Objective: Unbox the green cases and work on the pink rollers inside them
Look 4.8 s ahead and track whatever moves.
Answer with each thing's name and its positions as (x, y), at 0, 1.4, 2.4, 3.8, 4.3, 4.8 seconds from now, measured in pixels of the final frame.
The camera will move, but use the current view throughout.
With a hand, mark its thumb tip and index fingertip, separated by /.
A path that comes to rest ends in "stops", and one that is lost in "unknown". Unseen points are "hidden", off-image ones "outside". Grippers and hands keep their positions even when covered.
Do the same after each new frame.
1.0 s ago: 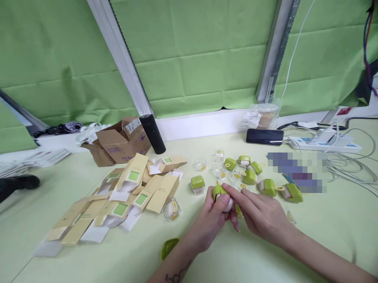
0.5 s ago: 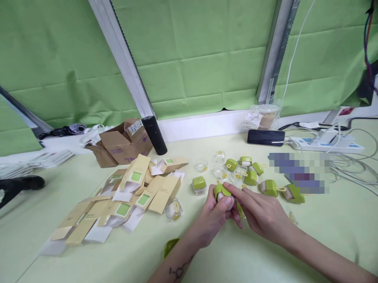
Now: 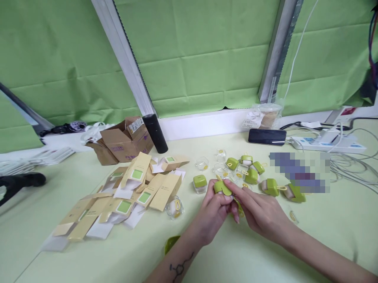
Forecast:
green case lid: (222, 188) (245, 191) (253, 181) (257, 187) (233, 190) (240, 187)
red-handled screwdriver: hidden (260, 188) hidden hidden (278, 183) (261, 202)
pink roller: (227, 198) hidden hidden (265, 208) stops
left hand: (233, 199)/(226, 192) (256, 207)/(233, 171) (259, 184)/(240, 178) (251, 196)/(249, 185) (233, 180)/(234, 174) (238, 186)/(237, 178)
right hand: (244, 200)/(228, 181) (242, 198)/(239, 185) (264, 177)/(255, 183) (264, 188)/(258, 181) (268, 184)/(259, 180) (254, 198)/(253, 203)

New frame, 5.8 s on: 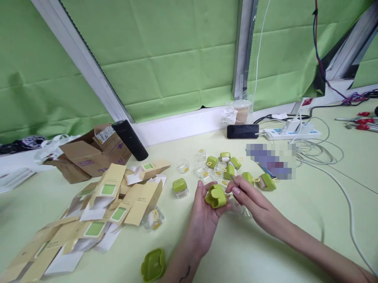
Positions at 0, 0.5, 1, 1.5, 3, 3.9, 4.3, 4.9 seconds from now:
green case lid: (216, 197) (214, 193) (217, 197) (221, 197) (239, 198) (165, 168) (168, 172) (165, 175)
red-handled screwdriver: (239, 189) (250, 198) (248, 212) (246, 211) (277, 188) (258, 182) (233, 207) (227, 211)
clear plastic case base: (235, 208) (235, 208) hidden hidden (240, 210) (167, 175) (170, 178) (167, 179)
left hand: (205, 183)/(216, 185) (210, 188)/(216, 184) (217, 193)/(218, 196) (213, 186)/(225, 195) (251, 207)/(240, 192) (171, 176)/(167, 164) (173, 174)/(172, 168) (185, 210)/(178, 186)
right hand: (234, 188)/(229, 196) (227, 196)/(226, 196) (232, 204)/(228, 209) (230, 205)/(228, 207) (269, 189)/(252, 188) (249, 182)/(235, 185) (229, 210)/(214, 209) (222, 213)/(209, 200)

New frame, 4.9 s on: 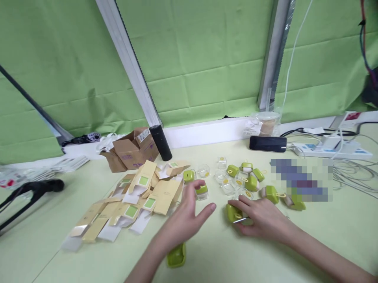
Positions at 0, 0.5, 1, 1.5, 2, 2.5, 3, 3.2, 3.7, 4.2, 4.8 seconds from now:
green case lid: (234, 212) (241, 195) (223, 202) (226, 202) (241, 209) (227, 200) (229, 193) (234, 186) (232, 185) (230, 184) (247, 182)
red-handled screwdriver: (248, 218) (263, 201) (253, 209) hidden hidden hidden hidden hidden hidden (260, 210) (259, 181)
pink roller: hidden (236, 197) (219, 204) (228, 210) (242, 219) (226, 207) (231, 200) (236, 193) (233, 191) (230, 192) (247, 196)
left hand: (211, 206)/(204, 184) (232, 198)/(234, 193) (221, 194)/(225, 196) (228, 199)/(233, 202) (249, 219)/(246, 208) (228, 201)/(231, 202) (236, 196)/(235, 193) (242, 193)/(240, 185) (240, 195)/(234, 177) (238, 198)/(231, 172) (252, 205)/(244, 169)
right hand: (243, 220)/(230, 205) (244, 198)/(235, 192) (243, 202)/(242, 209) (248, 209)/(230, 198) (257, 187)/(245, 179) (245, 207)/(232, 200) (252, 206)/(234, 186) (256, 199)/(241, 180) (252, 200)/(238, 181) (249, 201)/(235, 183) (247, 180)/(243, 172)

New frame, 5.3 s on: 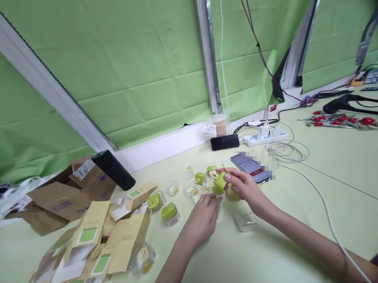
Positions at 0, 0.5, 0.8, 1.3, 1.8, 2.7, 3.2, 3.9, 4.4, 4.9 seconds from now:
green case lid: (220, 183) (200, 208) (199, 207) (202, 222) (193, 225) (201, 220) (198, 233) (176, 247) (168, 242) (164, 241)
green case lid: (234, 193) (234, 193) (234, 193) (234, 193) (234, 193) (234, 193) (234, 193) (234, 191) (226, 195) (195, 219)
red-handled screwdriver: (230, 178) (215, 202) (217, 211) (212, 222) (207, 233) (230, 228) (267, 191) (246, 189) (245, 193) (218, 213)
pink roller: (227, 196) (227, 196) (227, 196) (227, 196) (227, 196) (227, 196) (227, 196) (229, 193) (221, 195) (194, 224)
clear plastic case base: (216, 211) (207, 231) (207, 231) hidden hidden hidden (198, 244) (179, 256) (171, 251) (164, 252)
left hand: (218, 208)/(225, 199) (197, 206)/(194, 189) (192, 203)/(198, 198) (197, 214)/(207, 219) (190, 212)/(198, 218) (211, 226)/(208, 207) (199, 246)/(210, 231) (179, 259)/(187, 237) (174, 260)/(177, 220) (189, 208)/(196, 203)
right hand: (223, 173)/(217, 172) (202, 201)/(201, 203) (207, 211)/(202, 206) (208, 218)/(205, 218) (199, 217)/(204, 221) (222, 221)/(217, 224) (257, 188)/(247, 187) (236, 196)/(235, 186) (231, 201)/(223, 186) (204, 221)/(197, 205)

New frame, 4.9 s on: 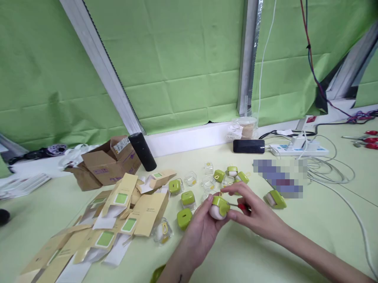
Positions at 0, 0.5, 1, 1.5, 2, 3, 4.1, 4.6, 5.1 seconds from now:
green case lid: (221, 206) (215, 211) (210, 210) (215, 213) (215, 212) (224, 222) (217, 246) (226, 246) (228, 242)
red-handled screwdriver: (243, 207) (235, 210) (243, 223) (240, 230) (244, 237) (250, 243) (246, 263) (250, 267) (252, 266)
pink roller: (216, 211) (210, 217) (207, 215) (210, 219) (213, 222) (223, 236) (224, 259) (229, 263) (230, 262)
left hand: (214, 195)/(220, 193) (207, 200)/(211, 203) (202, 199)/(211, 207) (206, 202)/(215, 212) (214, 208)/(220, 216) (216, 212)/(226, 222) (223, 239)/(226, 253) (233, 251)/(236, 246) (235, 261)/(236, 231)
right hand: (227, 211)/(222, 195) (230, 210)/(225, 215) (236, 227)/(226, 223) (232, 227)/(220, 225) (242, 236)/(223, 227) (256, 255)/(239, 243) (249, 277)/(231, 262) (257, 282)/(236, 265) (260, 276)/(238, 263)

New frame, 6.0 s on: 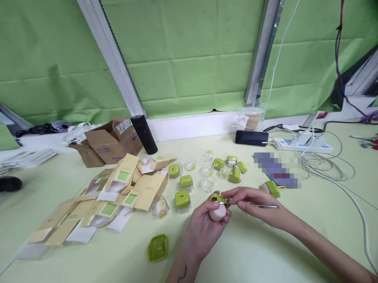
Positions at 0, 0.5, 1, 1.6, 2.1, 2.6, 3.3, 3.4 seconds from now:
green case lid: (219, 200) (205, 199) (203, 197) (206, 193) (214, 202) (216, 203) (225, 208) (227, 210)
red-handled screwdriver: (248, 204) hidden hidden (258, 209) (246, 210) (239, 205) (247, 215) (247, 215)
pink roller: (218, 211) (212, 209) (209, 205) hidden hidden hidden hidden hidden
clear plastic case base: (253, 212) (253, 213) (219, 215) (215, 213) hidden hidden hidden hidden
left hand: (220, 205)/(218, 192) (210, 199)/(201, 187) (216, 201)/(196, 183) (196, 187)/(204, 185) (207, 196)/(214, 197) (207, 197)/(215, 193) (231, 217)/(215, 197) (235, 222)/(218, 196)
right hand: (237, 208)/(230, 208) (251, 208)/(255, 210) (217, 222)/(221, 208) (270, 188)/(242, 200) (234, 200)/(233, 213) (238, 190)/(234, 209) (224, 212)/(235, 222) (225, 212)/(242, 225)

